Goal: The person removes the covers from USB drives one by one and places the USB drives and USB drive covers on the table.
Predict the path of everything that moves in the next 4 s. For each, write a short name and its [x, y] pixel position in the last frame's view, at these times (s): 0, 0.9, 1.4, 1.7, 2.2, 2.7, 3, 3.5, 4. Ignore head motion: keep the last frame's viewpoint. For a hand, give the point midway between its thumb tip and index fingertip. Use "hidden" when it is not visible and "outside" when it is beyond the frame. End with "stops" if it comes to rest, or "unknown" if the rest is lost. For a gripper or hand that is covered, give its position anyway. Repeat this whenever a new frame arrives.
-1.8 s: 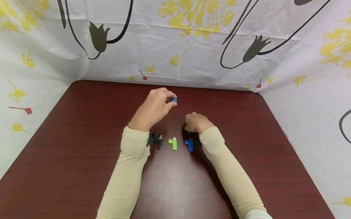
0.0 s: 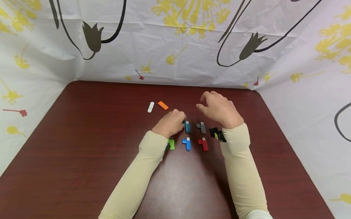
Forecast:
left hand: [188, 125] [187, 125] [187, 120] [178, 104] [163, 90] stops
right hand: [203, 105] [202, 106] [203, 106] [203, 103] [197, 98] [181, 91] [169, 89] [164, 100] [165, 112]

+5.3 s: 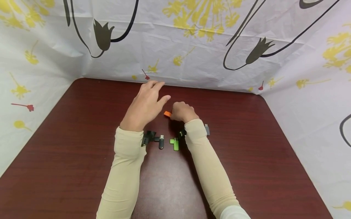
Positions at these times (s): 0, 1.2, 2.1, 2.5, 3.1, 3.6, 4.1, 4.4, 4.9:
orange USB drive: [170, 115] [178, 99] [181, 98] [183, 97] [183, 102] [179, 110] hidden hidden hidden
orange USB cover: [166, 113] [171, 98] [173, 98] [170, 96] [167, 94] [169, 94] stops
left hand: [170, 91] [176, 101] [178, 99] [175, 98] [172, 97] [175, 98] stops
right hand: [177, 117] [181, 101] [182, 100] [185, 99] [186, 104] [184, 114] [179, 125] [178, 129] [177, 130]

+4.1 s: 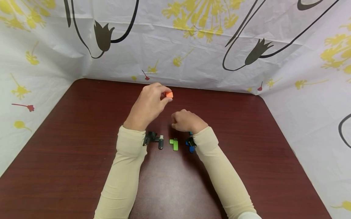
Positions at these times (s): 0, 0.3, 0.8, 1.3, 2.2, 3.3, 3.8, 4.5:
orange USB cover: [169, 95] [170, 95] [170, 95] [170, 96] [172, 108] [173, 126] stops
left hand: [175, 99] [175, 99] [175, 100] [176, 100] [177, 111] [175, 126] [175, 126] [162, 102]
right hand: [178, 125] [178, 129] [177, 130] [180, 125] [201, 95] [201, 97] [204, 96] [199, 97]

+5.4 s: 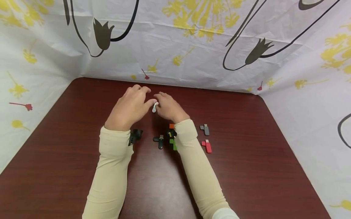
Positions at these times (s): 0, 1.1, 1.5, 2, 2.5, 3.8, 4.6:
white USB drive: [155, 106] [158, 111] [160, 112] [161, 120] [162, 118] [175, 100] [175, 97]
white USB cover: [154, 111] [156, 116] [157, 115] [157, 122] [157, 117] [165, 99] [165, 97]
left hand: [155, 97] [156, 98] [157, 99] [157, 99] [158, 100] [171, 101] [170, 98]
right hand: [159, 100] [160, 113] [161, 113] [166, 120] [167, 119] [177, 101] [175, 99]

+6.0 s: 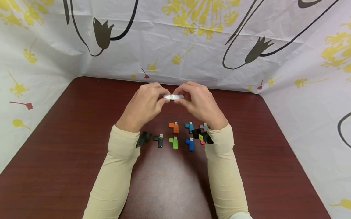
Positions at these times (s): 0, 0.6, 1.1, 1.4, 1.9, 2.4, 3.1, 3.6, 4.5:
white USB drive: [177, 97] [198, 92] [171, 102] [162, 113] hidden hidden [161, 126] stops
white USB cover: [167, 97] [146, 89] [155, 92] [158, 92] [158, 92] [159, 93] [159, 94] [155, 110] [158, 124]
left hand: [170, 97] [152, 90] [161, 93] [163, 94] [164, 94] [165, 95] [164, 95] [158, 111] [159, 124]
right hand: [178, 99] [201, 93] [175, 105] [166, 115] [161, 125] [162, 129] [168, 116] [185, 101] [189, 99]

